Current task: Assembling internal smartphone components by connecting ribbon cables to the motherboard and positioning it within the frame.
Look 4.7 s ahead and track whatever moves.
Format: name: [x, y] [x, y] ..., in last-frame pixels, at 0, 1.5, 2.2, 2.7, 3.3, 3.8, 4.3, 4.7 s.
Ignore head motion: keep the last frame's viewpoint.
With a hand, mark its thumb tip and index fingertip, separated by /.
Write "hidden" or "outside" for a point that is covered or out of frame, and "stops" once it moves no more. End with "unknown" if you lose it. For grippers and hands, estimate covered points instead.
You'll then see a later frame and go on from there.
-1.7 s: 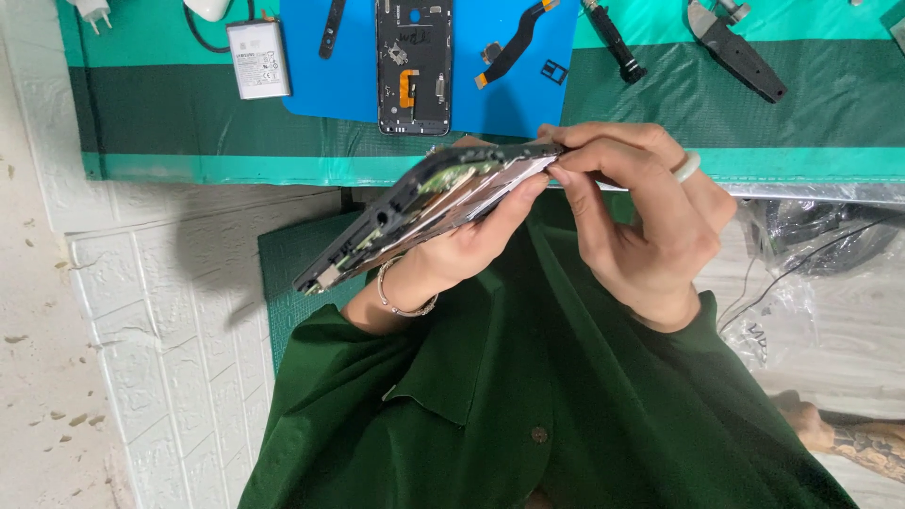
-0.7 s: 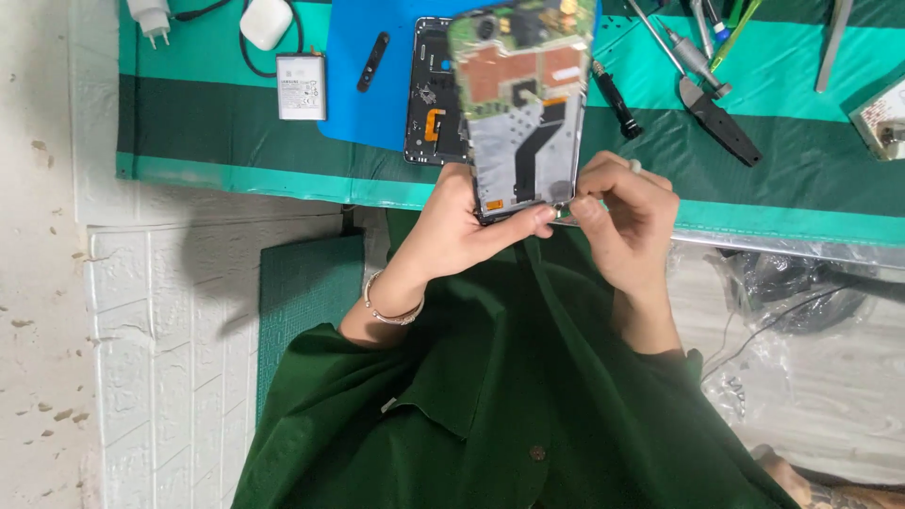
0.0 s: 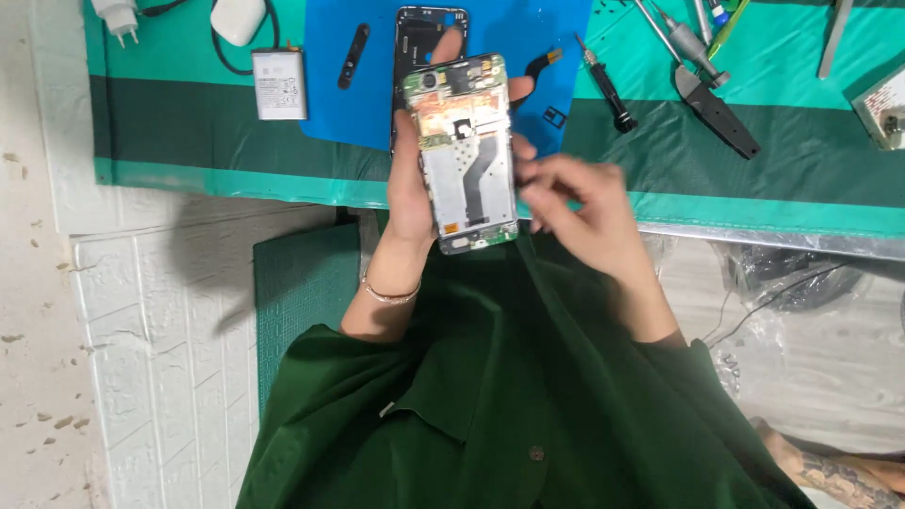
opened smartphone with exposed motherboard: [467, 156] [484, 216] [497, 205] [493, 194] [491, 198] [490, 200] [492, 189] [493, 180]
left hand: [404, 131]/[461, 48] [438, 200]/[509, 155] [454, 188]/[517, 150] [445, 160]/[509, 122] [427, 156]/[508, 112] [410, 180]/[505, 123] [427, 184]/[500, 115] [433, 157]/[498, 106]
right hand: [527, 184]/[527, 187] [514, 211]/[557, 159] [522, 199]/[563, 150] [520, 195]/[559, 138] [548, 180]/[575, 152] [521, 196]/[535, 189] [520, 175]/[528, 180] [523, 160]/[531, 162]

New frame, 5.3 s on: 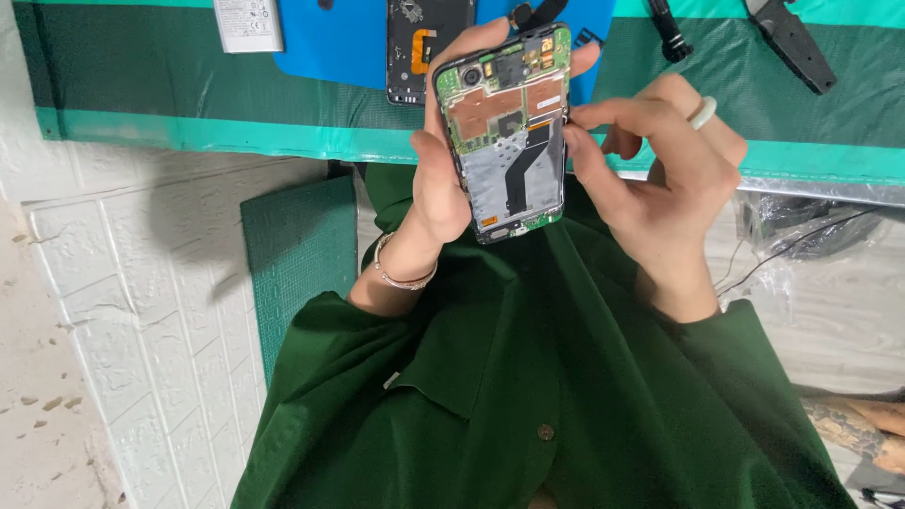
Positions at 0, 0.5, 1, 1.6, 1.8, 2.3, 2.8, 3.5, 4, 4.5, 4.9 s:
opened smartphone with exposed motherboard: [509, 139] [515, 145] [512, 137] [510, 151] [509, 150] [511, 157] [507, 146] [500, 143] [496, 141] [501, 155] [507, 155]
left hand: [422, 149]/[504, 37] [439, 174]/[507, 67] [463, 166]/[512, 54] [453, 76]/[543, 62] [452, 80]/[540, 65] [464, 100]/[506, 45] [462, 87]/[496, 31] [456, 90]/[502, 32] [449, 92]/[495, 35] [466, 121]/[515, 50] [478, 104]/[524, 49]
right hand: [572, 120]/[582, 119] [563, 130]/[579, 125] [548, 116]/[566, 110] [585, 112]/[601, 88] [585, 99]/[605, 50] [556, 124]/[554, 100] [540, 106]/[541, 88] [537, 106]/[535, 79] [533, 99]/[529, 72] [533, 123]/[533, 77] [535, 119]/[541, 46]

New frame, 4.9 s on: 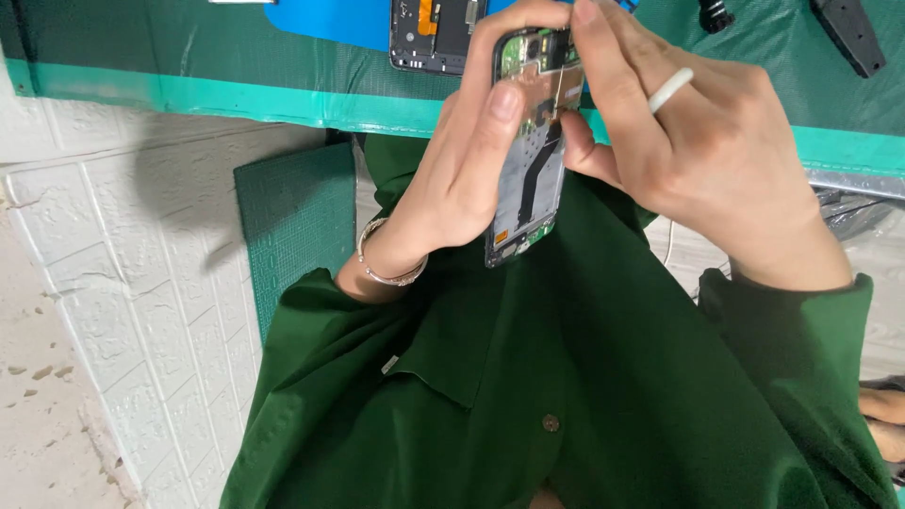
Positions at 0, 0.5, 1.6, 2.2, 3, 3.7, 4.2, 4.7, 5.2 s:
opened smartphone with exposed motherboard: [534, 141] [523, 83] [516, 96] [516, 101] [519, 107] [528, 117] [538, 120] [542, 156] [548, 174]
left hand: [512, 84]/[565, 17] [496, 8]/outside [483, 33]/outside [457, 54]/outside [464, 38]/outside [472, 68]/outside [487, 86]/outside [486, 170]/[557, 45] [490, 211]/[564, 94]
right hand: [565, 99]/[582, 14] [568, 39]/outside [550, 56]/outside [561, 61]/[568, 57] [561, 79]/[580, 66] [572, 104]/[591, 85] [577, 96]/[595, 106] [594, 162]/[587, 162] [596, 184]/[596, 180]

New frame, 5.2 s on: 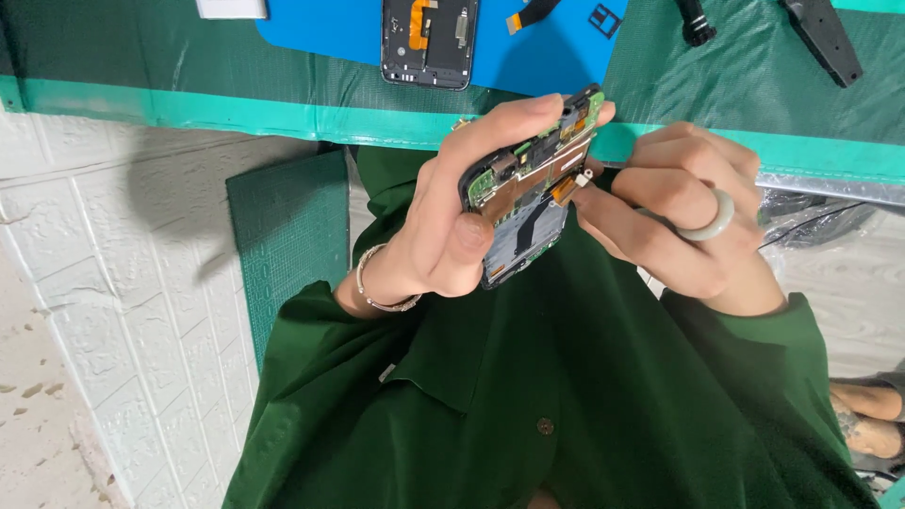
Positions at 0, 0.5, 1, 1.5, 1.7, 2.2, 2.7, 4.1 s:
opened smartphone with exposed motherboard: [532, 191] [528, 184] [523, 158] [527, 161] [523, 171] [521, 189] [520, 197] [517, 162]
left hand: [475, 230]/[544, 116] [474, 204]/[537, 90] [461, 128]/[533, 30] [461, 141]/[539, 33] [453, 166]/[538, 50] [440, 193]/[533, 83] [431, 210]/[533, 90] [442, 141]/[529, 32]
right hand: [578, 198]/[579, 195] [574, 194]/[580, 187] [570, 136]/[581, 131] [574, 152]/[578, 149] [585, 182]/[569, 176] [576, 208]/[569, 202] [572, 231]/[567, 206] [564, 162]/[574, 145]

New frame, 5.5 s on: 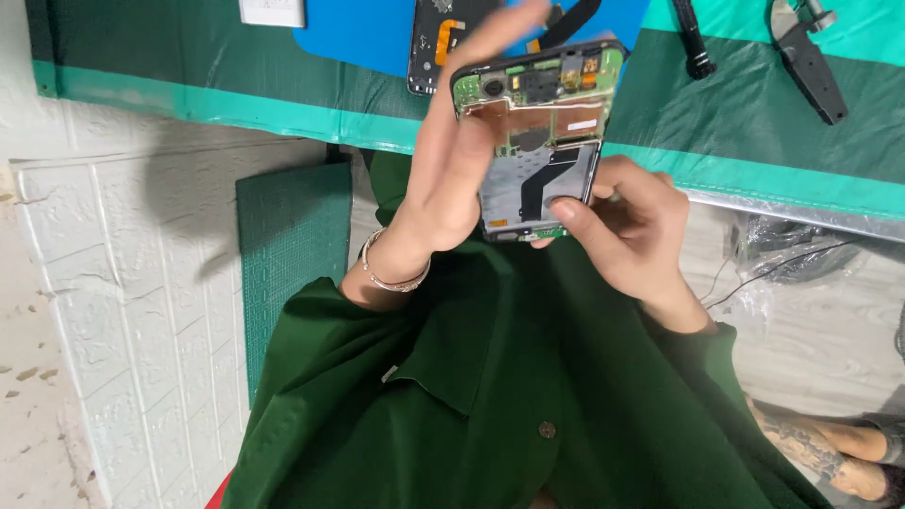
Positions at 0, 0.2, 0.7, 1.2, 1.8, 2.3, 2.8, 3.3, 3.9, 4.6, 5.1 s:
opened smartphone with exposed motherboard: [537, 144] [575, 139] [572, 150] [595, 143] [563, 112] [555, 121] [556, 120] [566, 152] [542, 160] stops
left hand: [467, 145]/[523, 21] [541, 160]/[497, 66] [581, 172]/[592, 196] [565, 192]/[558, 156] [568, 126]/[576, 100] [568, 128]/[563, 110] [569, 126]/[576, 130] [576, 185]/[586, 179] [564, 198]/[464, 50] [571, 168]/[569, 158] [564, 174]/[577, 155]
right hand: [556, 202]/[576, 201] [573, 196]/[591, 189] [586, 209]/[610, 204] [585, 206]/[605, 199] [568, 176]/[584, 170] [560, 185]/[577, 179] [564, 183]/[578, 173] [569, 211]/[586, 195] [561, 212]/[574, 192] stops

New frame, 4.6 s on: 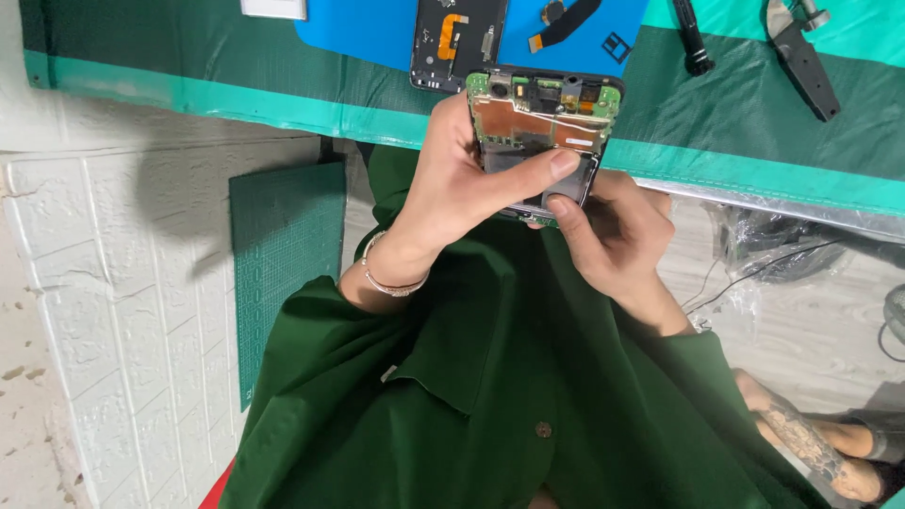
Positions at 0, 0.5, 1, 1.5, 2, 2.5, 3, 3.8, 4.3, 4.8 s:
opened smartphone with exposed motherboard: [539, 150] [541, 149] [550, 150] [553, 162] [541, 149] [539, 143] [577, 115] [639, 107] stops
left hand: [575, 157]/[573, 147] [570, 160]/[581, 144] [577, 150]/[589, 126] [580, 157]/[590, 133] [580, 139]/[583, 118] [582, 132]/[581, 112] [529, 104]/[529, 47] [552, 166]/[561, 153] [549, 165]/[565, 159] [554, 166]/[566, 164]
right hand: [558, 200]/[571, 186] [559, 198]/[573, 192] [601, 173]/[601, 179] [604, 152]/[601, 177] [588, 151]/[600, 175] [578, 159]/[585, 158] [634, 95]/[654, 74] [581, 144]/[609, 138] [582, 144]/[609, 143] [588, 141]/[611, 145]

